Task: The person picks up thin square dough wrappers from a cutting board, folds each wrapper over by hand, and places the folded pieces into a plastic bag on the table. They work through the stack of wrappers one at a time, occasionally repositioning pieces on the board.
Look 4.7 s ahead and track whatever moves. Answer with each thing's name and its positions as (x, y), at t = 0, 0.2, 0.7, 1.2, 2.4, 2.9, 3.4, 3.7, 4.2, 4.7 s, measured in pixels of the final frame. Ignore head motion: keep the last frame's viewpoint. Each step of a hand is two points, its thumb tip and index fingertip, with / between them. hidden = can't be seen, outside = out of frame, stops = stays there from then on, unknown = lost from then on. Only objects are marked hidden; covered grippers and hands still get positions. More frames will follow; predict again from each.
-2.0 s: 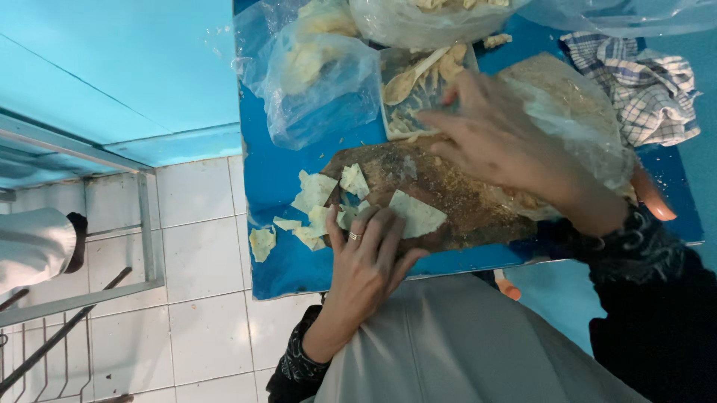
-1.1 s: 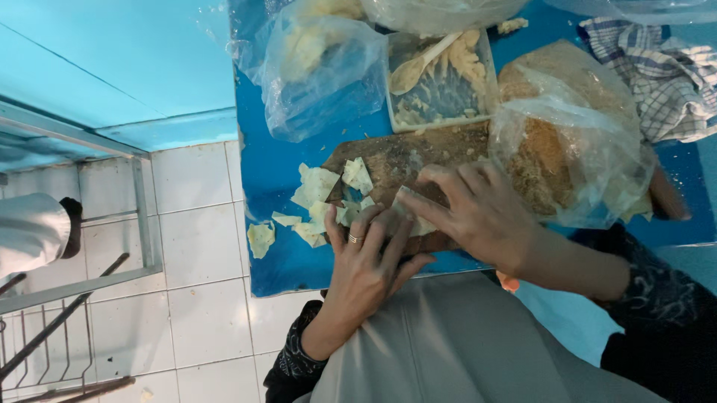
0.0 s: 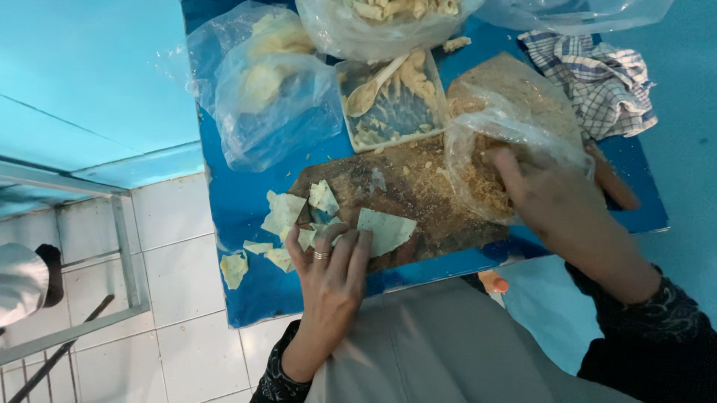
thin dough wrapper: (385, 231) (385, 231) (385, 231) (373, 232) (380, 232) (378, 229) (374, 237) (376, 238) (373, 232) (371, 225)
left hand: (359, 255)/(361, 229) (355, 246)/(348, 234) (363, 259)/(347, 253) (362, 260)/(355, 255) (380, 251)/(373, 236) (370, 267)/(368, 239) (362, 256)/(360, 244) (368, 265)/(363, 245) (365, 250)/(362, 238) (357, 235)/(353, 226)
right hand: (519, 182)/(500, 152) (517, 181)/(509, 162) (520, 190)/(518, 169) (395, 257)/(378, 237) (404, 244)/(406, 228) (407, 266)/(394, 238) (388, 246)/(396, 235) (398, 255)/(393, 241) (390, 237)/(391, 228) (380, 219)/(387, 213)

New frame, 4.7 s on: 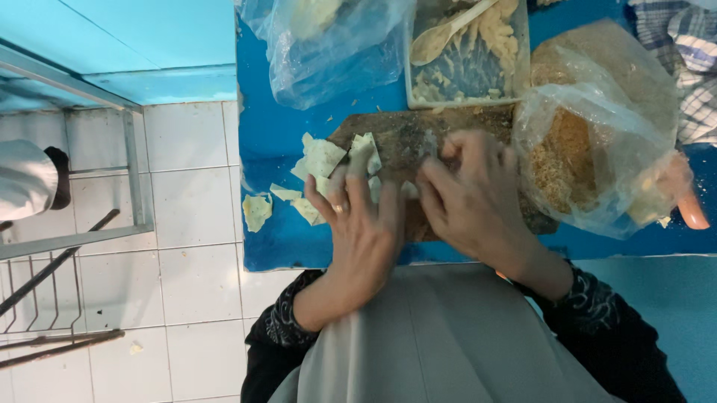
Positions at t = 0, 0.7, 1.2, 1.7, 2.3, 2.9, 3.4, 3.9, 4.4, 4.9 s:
thin dough wrapper: (319, 157) (319, 157) (319, 157) (315, 158) (418, 209) (444, 214) (428, 221) (412, 225) (416, 206) (418, 202)
left hand: (391, 198)/(390, 187) (288, 200)/(282, 194) (313, 171)/(299, 136) (316, 171)/(306, 167) (404, 213)/(386, 191) (405, 228)/(399, 200) (384, 217)/(400, 202) (401, 226)/(399, 193) (407, 222)/(400, 196) (419, 226)/(400, 207)
right hand: (420, 185)/(430, 180) (433, 188)/(416, 165) (523, 90)/(531, 53) outside (444, 208)/(459, 134) (459, 212)/(464, 164) (502, 210)/(509, 189) (434, 219)/(440, 172) (480, 168)/(476, 128) (461, 112)/(466, 91)

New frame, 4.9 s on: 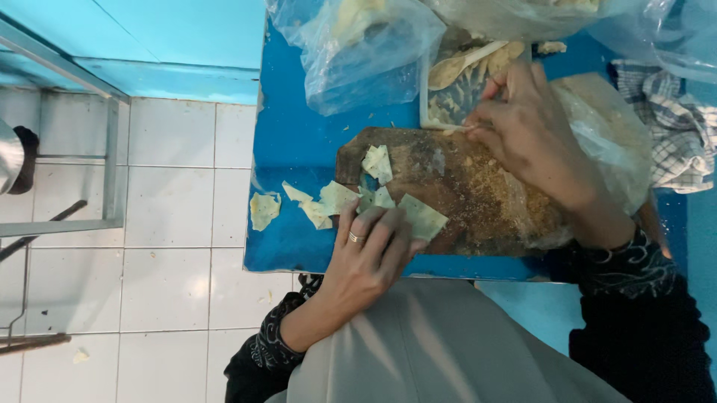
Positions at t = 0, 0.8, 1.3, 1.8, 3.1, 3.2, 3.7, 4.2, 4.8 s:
left hand: (420, 241)/(404, 221) (418, 249)/(402, 235) (410, 247)/(397, 231) (387, 242)/(381, 222) (394, 236)/(392, 218) (394, 238)/(392, 218) (392, 244)/(398, 215) (412, 244)/(422, 210) (408, 240)/(411, 218)
right hand: (466, 139)/(472, 121) (488, 232)/(464, 207) (569, 189)/(560, 158) (557, 203)/(582, 178) (443, 225)/(451, 216) (444, 224)/(451, 216) (444, 222)/(450, 215) (444, 225)/(449, 216) (435, 236)/(436, 222)

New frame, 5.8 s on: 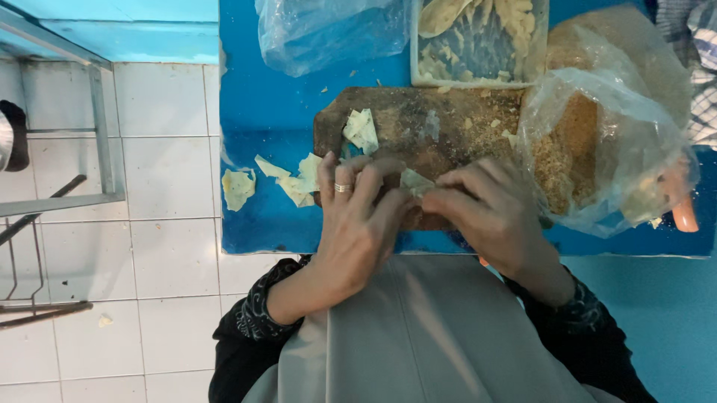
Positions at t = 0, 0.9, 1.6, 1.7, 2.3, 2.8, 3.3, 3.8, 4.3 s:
thin dough wrapper: (417, 186) (411, 184) (412, 189) (411, 188) (410, 168) (413, 192) outside hidden hidden
left hand: (399, 209)/(407, 190) (388, 211)/(399, 190) (389, 204)/(398, 186) (390, 209)/(397, 186) (354, 159)/(351, 140) (351, 173)/(350, 157) (334, 168)/(330, 159) (312, 173)/(308, 166) (311, 46)/outside
right hand: (432, 213)/(428, 197) (432, 206)/(429, 192) (425, 198)/(430, 187) (425, 200)/(428, 187) (414, 139)/(434, 121) (430, 190)/(433, 176) outside outside (409, 18)/(387, 10)

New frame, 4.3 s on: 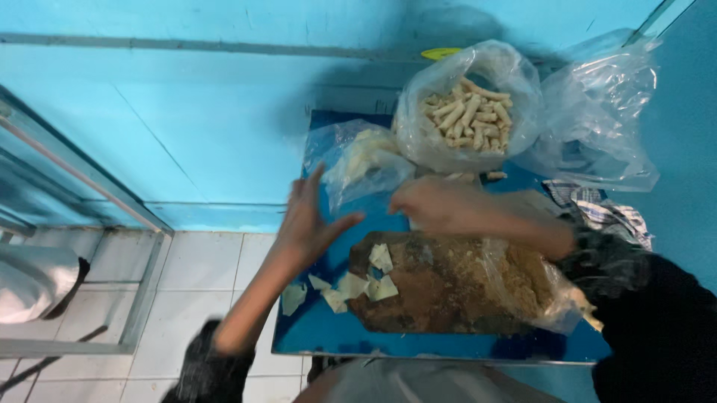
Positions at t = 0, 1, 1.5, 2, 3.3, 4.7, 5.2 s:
stack of dough wrappers: hidden hidden hidden (429, 196) (478, 305) (478, 323) (473, 323)
clear plastic bag of dough wrappers: (361, 162) (360, 157) (356, 160) (372, 161) (366, 182) stops
torn dough scrap: (381, 288) (381, 288) (381, 288) (381, 288) (381, 288) (350, 257) hidden
torn dough scrap: (353, 285) (353, 285) (353, 285) (353, 285) (322, 269) hidden hidden
left hand: (354, 216)/(317, 165) (354, 151)/(351, 142) (356, 156)/(357, 130) (372, 154)/(352, 132) (313, 244)/(320, 234) (332, 247)/(335, 238) (368, 268)/(369, 245)
right hand: (409, 203)/(396, 200) (364, 146)/(360, 139) (363, 171)/(346, 151) (449, 193)/(432, 185) (487, 316)/(488, 280) (488, 331)/(484, 304) (483, 331)/(480, 307)

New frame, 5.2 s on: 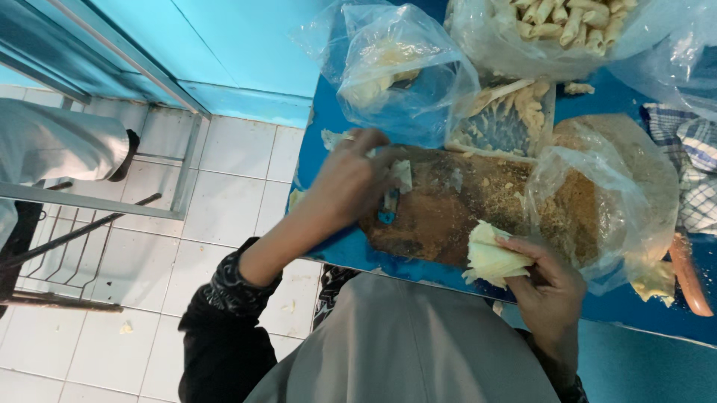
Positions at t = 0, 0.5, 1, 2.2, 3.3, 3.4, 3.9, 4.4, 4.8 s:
stack of dough wrappers: (495, 254) (499, 258) (500, 263) (537, 320) (652, 362) (678, 363) (462, 242) (402, 208) (433, 209)
crumpled dough scrap: (401, 175) (351, 167) (350, 178) (342, 195) hidden hidden hidden hidden hidden
left hand: (388, 179)/(392, 154) (340, 166)/(350, 155) (346, 190)/(360, 152) (321, 199)/(332, 187) (655, 285)/(648, 279) (665, 302)/(677, 288) (450, 245)/(458, 223) (385, 209)/(385, 203) (415, 246)/(416, 222)
right hand: (504, 264)/(508, 240) (508, 267)/(513, 246) (509, 272)/(514, 250) (546, 336)/(558, 314) (662, 373)/(690, 364) (686, 376)/outside (487, 242)/(481, 216) (440, 224)/(452, 191) (460, 215)/(467, 183)

